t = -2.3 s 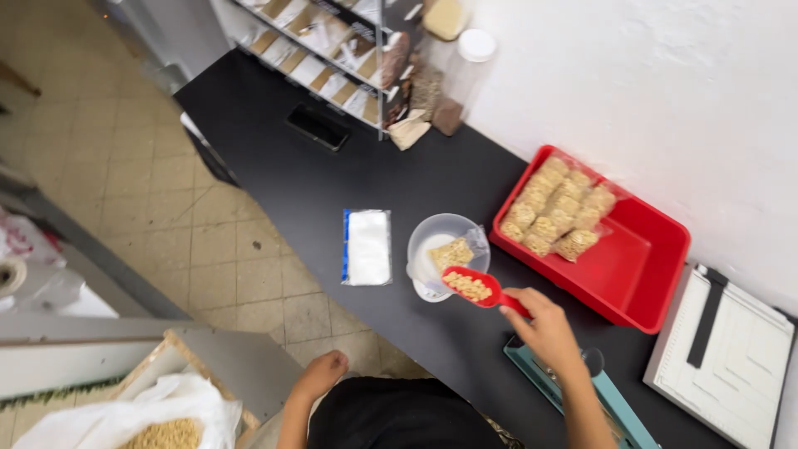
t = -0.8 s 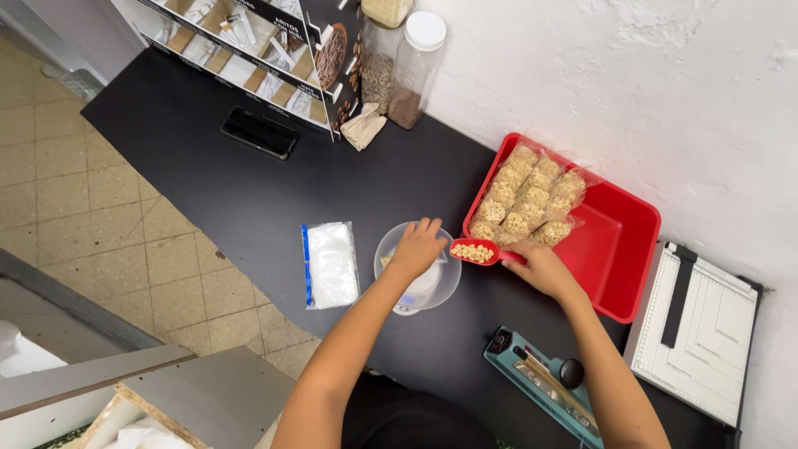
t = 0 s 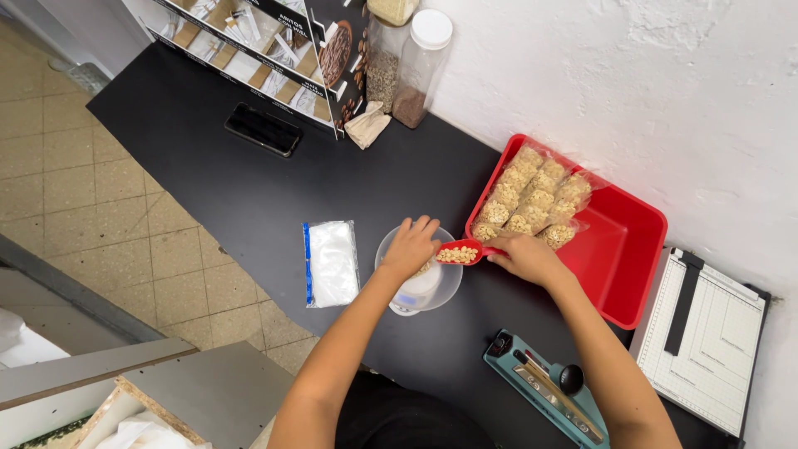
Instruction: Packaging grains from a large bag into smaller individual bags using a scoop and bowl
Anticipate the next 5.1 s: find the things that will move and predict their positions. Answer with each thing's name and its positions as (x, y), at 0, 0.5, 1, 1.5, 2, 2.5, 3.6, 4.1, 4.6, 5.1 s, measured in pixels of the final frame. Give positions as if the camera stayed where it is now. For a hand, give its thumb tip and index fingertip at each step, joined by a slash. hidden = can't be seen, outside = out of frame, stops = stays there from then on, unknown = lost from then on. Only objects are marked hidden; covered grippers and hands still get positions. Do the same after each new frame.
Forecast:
red plastic scoop: (466, 252) (460, 256) (464, 247) (462, 251) (464, 249) (480, 244) (487, 272) (471, 256) (485, 270) (325, 358)
left hand: (435, 244)/(432, 247) (438, 246)/(436, 249) (436, 252)/(435, 255) (442, 257)/(441, 259) (420, 262)/(426, 250) (250, 318)/(251, 305) (206, 396)/(207, 383) (223, 371)/(225, 358) (256, 362)/(258, 344) (350, 361)/(374, 361)
right hand: (490, 259)/(487, 250) (484, 257)/(480, 250) (487, 251)/(484, 244) (481, 255)/(479, 246) (489, 251)/(484, 241) (504, 250)/(494, 237) (512, 285)/(507, 272) (498, 264)/(494, 252) (506, 302)/(509, 286) (363, 401)/(359, 389)

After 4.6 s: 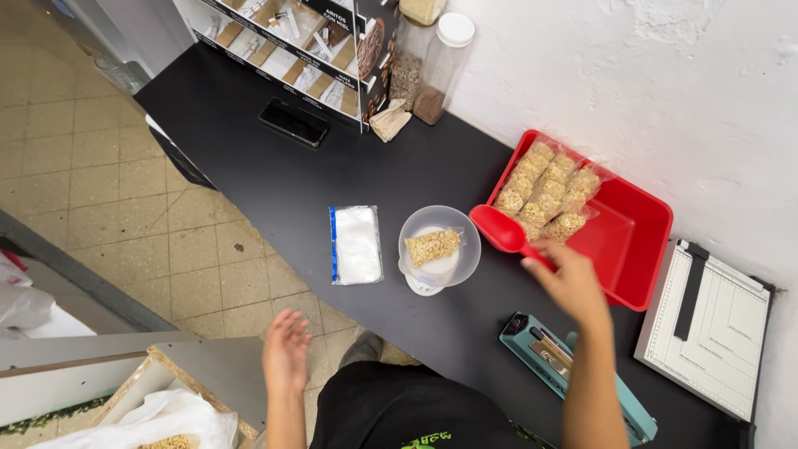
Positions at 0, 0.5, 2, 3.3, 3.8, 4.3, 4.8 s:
red plastic scoop: (506, 233) (356, 315) (351, 285) (340, 284) (328, 284) (320, 286) (328, 287)
small clear bag of grains: (433, 246) (433, 246) (429, 246) (429, 243) (431, 238) (448, 246) (458, 246)
left hand: (289, 323)/(290, 308) (379, 319)/(401, 320) (367, 300)/(374, 310) (356, 297)/(365, 306) (346, 295)/(355, 302) (340, 296)/(350, 303) (346, 300)/(356, 307)
right hand: (526, 260)/(528, 249) (392, 355)/(387, 345) (454, 259)/(451, 254) (452, 234)/(456, 228) (457, 235)/(455, 236) (459, 247)/(459, 248) (477, 236)/(476, 243)

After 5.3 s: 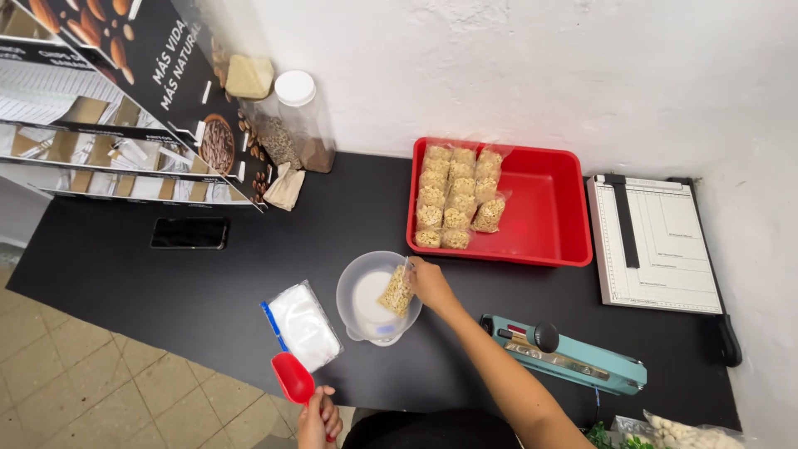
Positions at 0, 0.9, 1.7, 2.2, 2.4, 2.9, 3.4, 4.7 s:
red plastic scoop: (297, 383) (297, 380) (298, 372) (301, 369) (302, 369) (302, 373) (377, 358) (401, 347)
small clear bag of grains: (399, 289) (456, 257) (478, 227) stops
left hand: (319, 386)/(332, 389) (319, 385)/(332, 388) (320, 376)/(333, 379) (323, 373)/(335, 376) (325, 373)/(337, 376) (326, 380)/(337, 382) (390, 392)/(396, 407) (320, 334)/(298, 318)
right hand: (412, 272)/(408, 258) (479, 239)/(477, 237) (485, 215)/(492, 220) (503, 208)/(500, 210) (497, 222)/(494, 217) (498, 222)/(500, 213) (372, 372)/(360, 364) (400, 362)/(408, 365)

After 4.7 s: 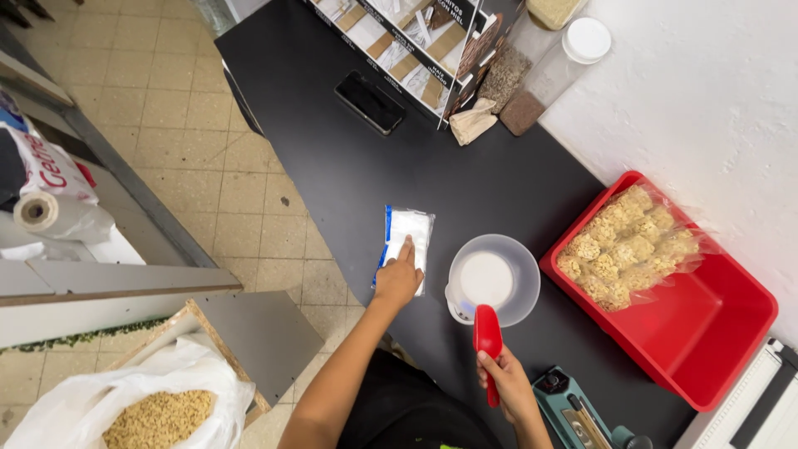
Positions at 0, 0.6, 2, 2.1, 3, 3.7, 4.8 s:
red plastic scoop: (487, 342) (489, 316) (274, 425) (254, 433) outside outside (193, 425)
small clear plastic bag: (409, 249) (439, 309) outside outside outside outside outside
left hand: (419, 270)/(409, 242) (408, 315)/(413, 294) outside outside outside outside outside
right hand: (478, 353)/(482, 360) (467, 330)/(471, 319) outside outside outside outside (207, 429)/(217, 421)

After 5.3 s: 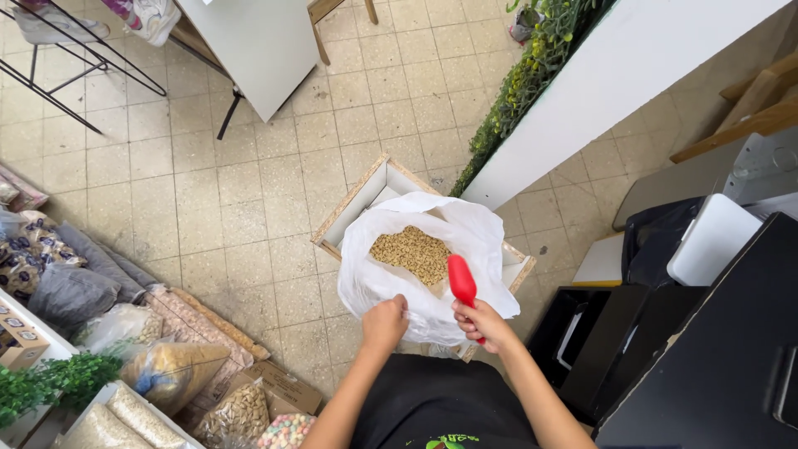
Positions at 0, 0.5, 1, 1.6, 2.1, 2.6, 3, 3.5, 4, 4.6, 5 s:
red plastic scoop: (463, 286) (438, 285) (454, 277) (446, 269) (438, 284) (462, 270) (446, 264) (418, 263) (396, 263) (427, 239) (408, 259)
small clear plastic bag: (420, 322) (431, 307) (443, 304) (447, 307) (438, 308) (440, 298) (399, 305) (363, 323) (359, 327) (380, 329) (375, 326)
left hand: (401, 315)/(402, 312) (428, 312)/(430, 293) (437, 316)/(444, 298) (447, 312)/(446, 305) (424, 300)/(425, 285) (426, 297)/(433, 288) (387, 307)/(393, 289) (347, 335)/(351, 323) (345, 340)/(349, 328) (356, 339)/(365, 335) (358, 338)/(365, 329)
right hand: (453, 307)/(453, 308) (425, 327)/(431, 306) (448, 302)/(449, 293) (447, 292)/(454, 288) (451, 307)/(450, 298) (449, 306)/(467, 287) (451, 273)/(454, 275) (424, 234)/(425, 224) (411, 278)/(403, 265) (434, 252)/(430, 240) (423, 273)/(414, 255)

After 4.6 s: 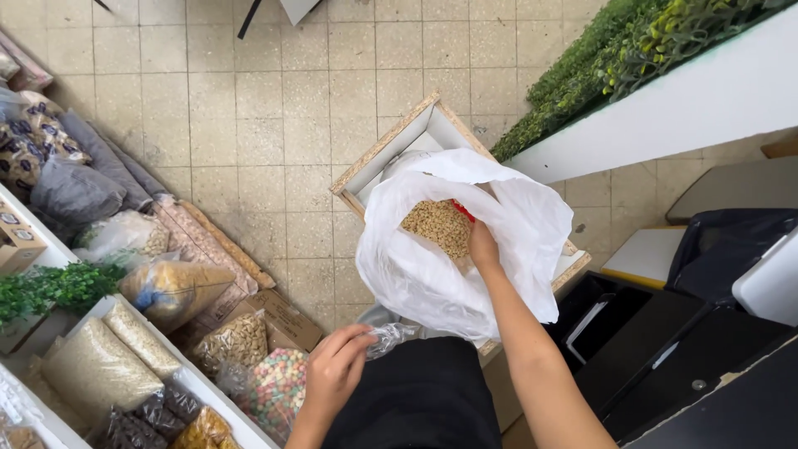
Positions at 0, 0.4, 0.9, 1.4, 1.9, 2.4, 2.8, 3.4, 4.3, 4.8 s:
red plastic scoop: (461, 211) (433, 229) (455, 233) (498, 266) (487, 282) (481, 278) (482, 283) (491, 290) (486, 244) (459, 232)
small clear plastic bag: (391, 334) (386, 329) (409, 306) (447, 250) (459, 257) (459, 273) (462, 279) (468, 277) (419, 246) (421, 241)
left hand: (360, 341)/(373, 339) (363, 340)/(374, 332) (386, 320)/(395, 306) (426, 249)/(435, 241) (450, 248)/(454, 246) (451, 260)/(468, 250) (452, 266)/(471, 254) (463, 271)/(478, 259) (406, 262)/(417, 237) (406, 271)/(418, 243)
right hand: (466, 229)/(464, 213) (448, 249)/(441, 226) (472, 259)/(466, 235) (508, 296)/(515, 274) (502, 307)/(501, 284) (493, 303)/(497, 279) (488, 294)/(490, 284) (496, 297)/(498, 296) (484, 265)/(487, 249) (472, 258)/(470, 247)

